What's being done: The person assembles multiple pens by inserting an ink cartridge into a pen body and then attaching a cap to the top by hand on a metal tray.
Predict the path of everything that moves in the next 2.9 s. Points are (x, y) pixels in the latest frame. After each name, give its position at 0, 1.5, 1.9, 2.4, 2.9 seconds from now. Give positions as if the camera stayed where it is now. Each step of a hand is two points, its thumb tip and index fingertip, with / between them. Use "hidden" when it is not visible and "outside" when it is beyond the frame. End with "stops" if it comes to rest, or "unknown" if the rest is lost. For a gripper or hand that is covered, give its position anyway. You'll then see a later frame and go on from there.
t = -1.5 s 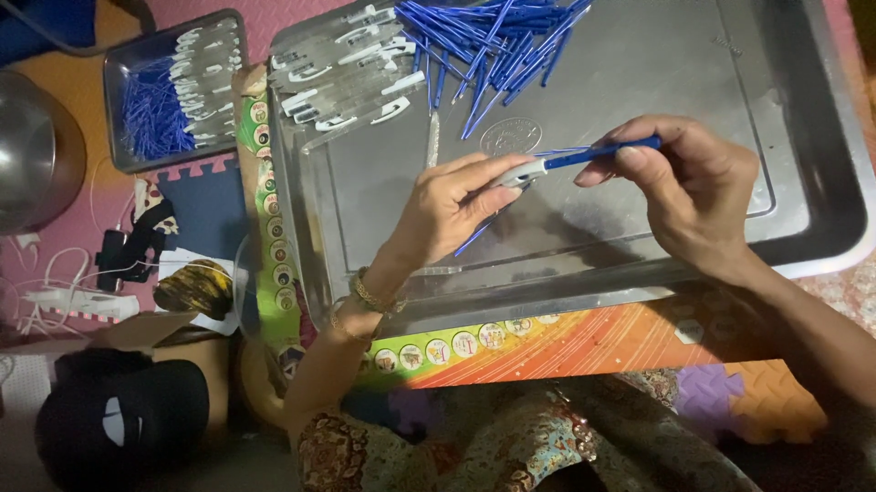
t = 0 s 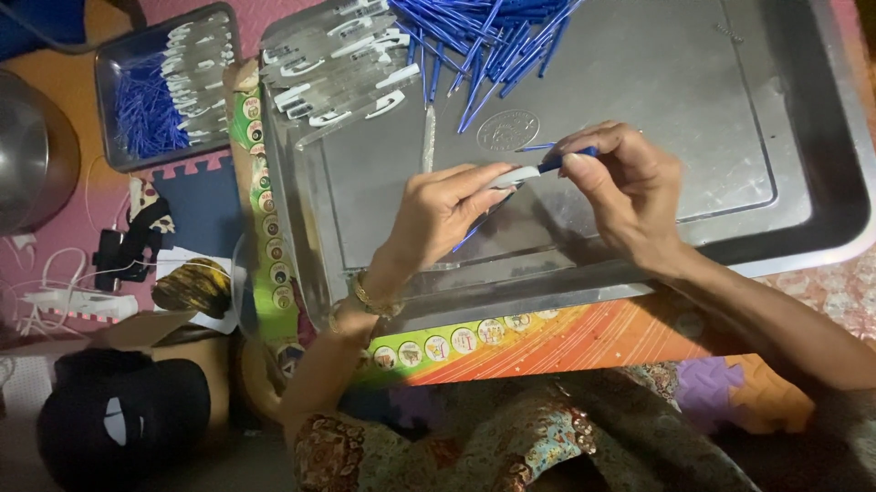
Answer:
clear pen body with white clip: (501, 182) (501, 192) (501, 188) (503, 187) (477, 194)
blue ink cartridge: (558, 161) (536, 169) hidden hidden hidden
left hand: (505, 193)/(515, 166) (496, 197)/(512, 179) (487, 191)/(510, 185) (498, 196)/(512, 178) (460, 204)/(476, 190)
right hand: (569, 156)/(559, 150) (538, 173)/(535, 156) (538, 166)/(526, 156) (535, 165)/(536, 154) (513, 191)/(503, 157)

